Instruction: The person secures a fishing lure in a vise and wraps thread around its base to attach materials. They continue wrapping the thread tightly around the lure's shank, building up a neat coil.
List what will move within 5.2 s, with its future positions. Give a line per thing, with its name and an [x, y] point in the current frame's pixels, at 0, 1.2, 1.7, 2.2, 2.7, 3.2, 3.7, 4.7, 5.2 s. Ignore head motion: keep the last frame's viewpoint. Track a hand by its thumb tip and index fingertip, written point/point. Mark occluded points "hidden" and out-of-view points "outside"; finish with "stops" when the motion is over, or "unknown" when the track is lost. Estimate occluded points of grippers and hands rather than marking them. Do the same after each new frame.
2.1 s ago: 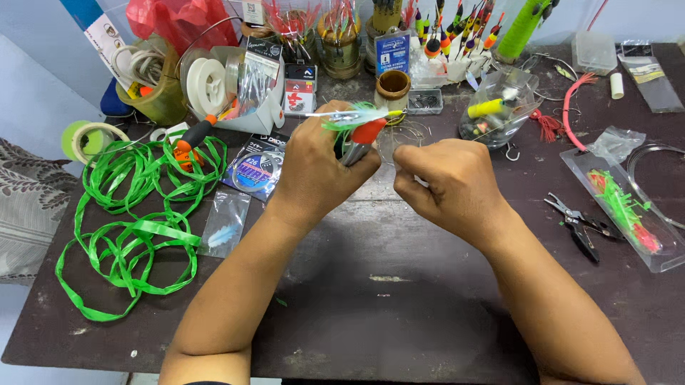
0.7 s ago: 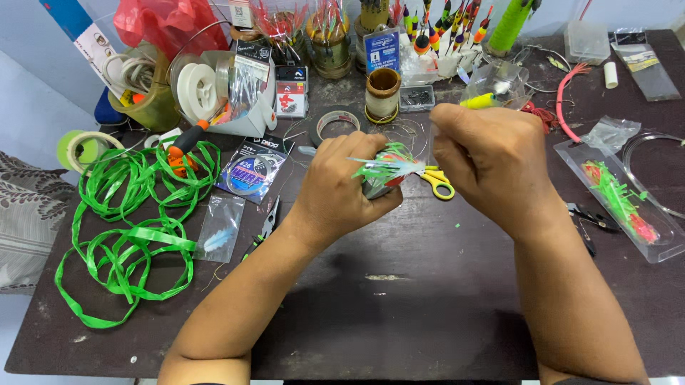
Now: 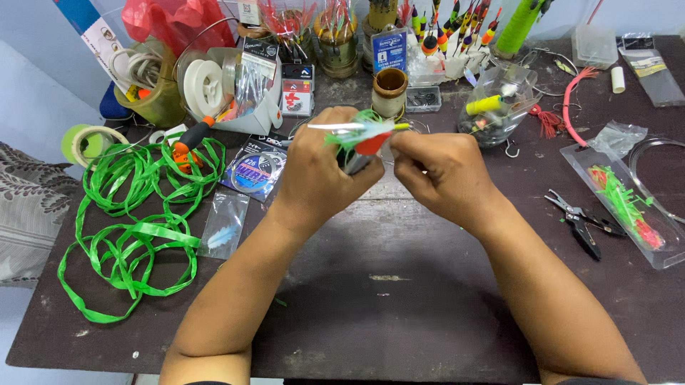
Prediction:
green, white and red fishing lure: [364, 134] [369, 144] [385, 163] [385, 168] [355, 126] [356, 124] [379, 150] [385, 166] [351, 145]
metal hand vise: [354, 161] [360, 164] [371, 183] [371, 185] [347, 154] [348, 152] [368, 171] [371, 184] [339, 135]
thin yellowish thread: [394, 133] [409, 149] [427, 150] [417, 151] [388, 139] [391, 144] [422, 149] [418, 150] [381, 150]
left hand: [382, 155]/[370, 123] [384, 150]/[360, 126] [400, 176]/[380, 134] [404, 175]/[383, 140] [376, 142]/[354, 115] [369, 143]/[354, 116] [387, 166]/[375, 132] [406, 174]/[385, 138] [364, 133]/[345, 112]
right hand: [399, 153]/[393, 159] [427, 157]/[422, 178] [455, 136]/[447, 153] [422, 138]/[419, 146] [391, 162]/[403, 173] [402, 169]/[421, 190] [446, 150]/[448, 171] [422, 140]/[420, 142] [382, 170]/[393, 178]

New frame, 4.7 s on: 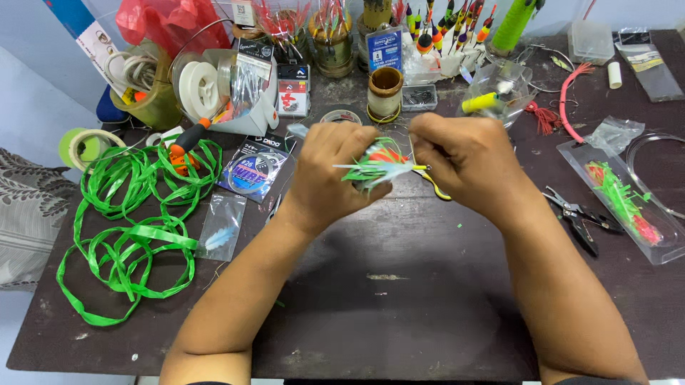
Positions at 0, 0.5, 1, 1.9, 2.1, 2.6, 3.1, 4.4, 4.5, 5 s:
green, white and red fishing lure: [380, 167] [345, 147] [344, 144] [381, 169] [382, 169] [378, 167] [367, 187] [373, 204] [370, 204] [379, 213]
metal hand vise: [366, 185] [333, 137] [332, 134] [373, 188] [373, 188] [365, 184] [361, 207] [365, 225] [364, 226] [370, 234]
thin yellowish thread: [412, 151] [376, 151] [378, 158] [414, 153] [414, 152] [407, 151] [391, 186] [401, 225] [400, 224] [404, 234]
left hand: [400, 175]/[379, 139] [358, 134]/[338, 113] [356, 132]/[338, 114] [397, 173]/[377, 138] [396, 173]/[377, 137] [401, 177]/[380, 142] [387, 200]/[370, 172] [388, 224]/[372, 197] [389, 223]/[372, 196] [388, 232]/[384, 215]
right hand: [416, 141]/[415, 143] [377, 171]/[388, 179] [389, 186]/[404, 200] [441, 139]/[431, 153] [432, 138]/[428, 145] [412, 141]/[406, 147] [391, 189]/[394, 190] [404, 256]/[409, 260] [405, 255]/[409, 261] [410, 266]/[408, 258]

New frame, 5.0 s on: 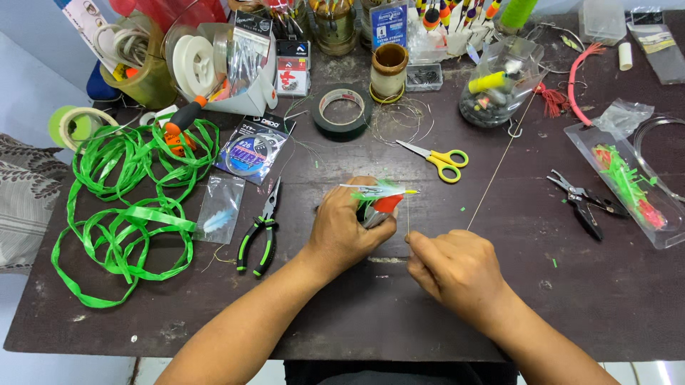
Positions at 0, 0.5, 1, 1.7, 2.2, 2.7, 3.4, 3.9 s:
thin yellowish thread: [408, 217] [409, 217] [408, 218] [412, 189] [404, 172] [403, 176] [403, 199] [405, 213]
left hand: [391, 215]/[388, 197] [392, 214]/[384, 198] [393, 215]/[383, 197] [389, 217]/[381, 196] [391, 215]/[383, 197] [394, 217]/[377, 187] stops
right hand: [414, 249]/[412, 241] [417, 249]/[414, 241] [414, 250]/[412, 242] [423, 183]/[421, 184] [420, 148]/[425, 157] [403, 159]/[416, 165] [405, 223]/[409, 224] [406, 240]/[410, 242]

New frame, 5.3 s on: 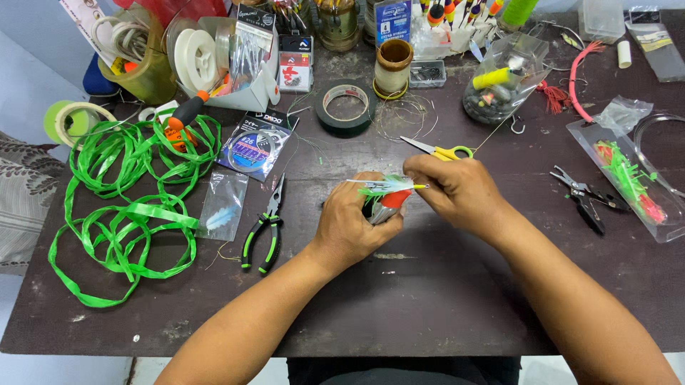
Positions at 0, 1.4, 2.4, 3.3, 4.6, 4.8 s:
thin yellowish thread: [412, 181] [417, 208] [412, 171] [414, 193] [413, 175] [413, 171]
right hand: [415, 175]/[403, 171] [425, 229]/[418, 229] [420, 152]/[407, 151] [423, 201]/[414, 202] [435, 159]/[423, 168] [425, 159]/[420, 161]

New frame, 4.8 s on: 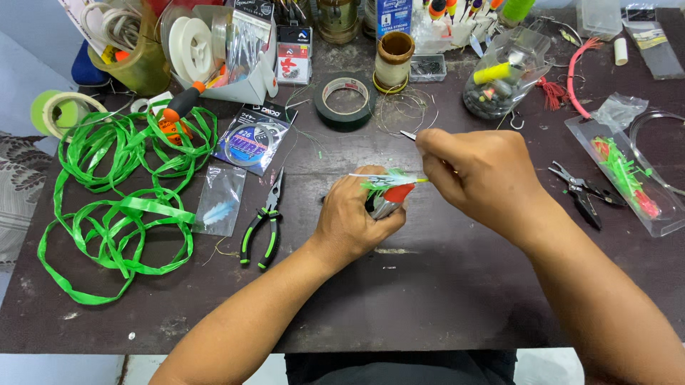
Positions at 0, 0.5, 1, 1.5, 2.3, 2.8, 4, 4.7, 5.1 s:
thin yellowish thread: [417, 163] [414, 175] [419, 190] [421, 187] [418, 172] [419, 189] [418, 166] [418, 185] [421, 182]
right hand: [430, 150]/[425, 153] [418, 176]/[422, 183] [423, 211]/[421, 215] [427, 198]/[429, 205] [420, 172]/[421, 176] [420, 208]/[418, 211] [429, 155]/[421, 160] [418, 205]/[422, 213] [426, 187]/[424, 190]

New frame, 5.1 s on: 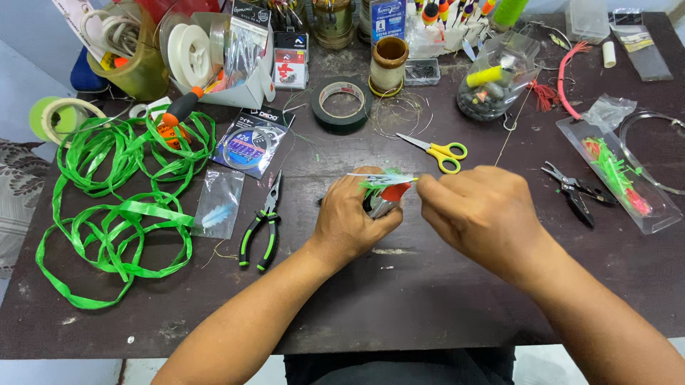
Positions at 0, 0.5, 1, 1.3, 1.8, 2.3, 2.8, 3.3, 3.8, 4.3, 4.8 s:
thin yellowish thread: [416, 182] [414, 166] [413, 173] [415, 179] [415, 189] [415, 176] [414, 166] [414, 172] [414, 185] [417, 192] [418, 169]
right hand: [422, 186]/[420, 190] [426, 151]/[421, 160] [413, 169]/[414, 174] [420, 190]/[415, 192] [420, 205]/[415, 207] [423, 176]/[414, 174] [425, 159]/[420, 165] [418, 168]/[414, 175] [421, 201]/[414, 208] [425, 207]/[416, 209] [428, 162]/[432, 176]

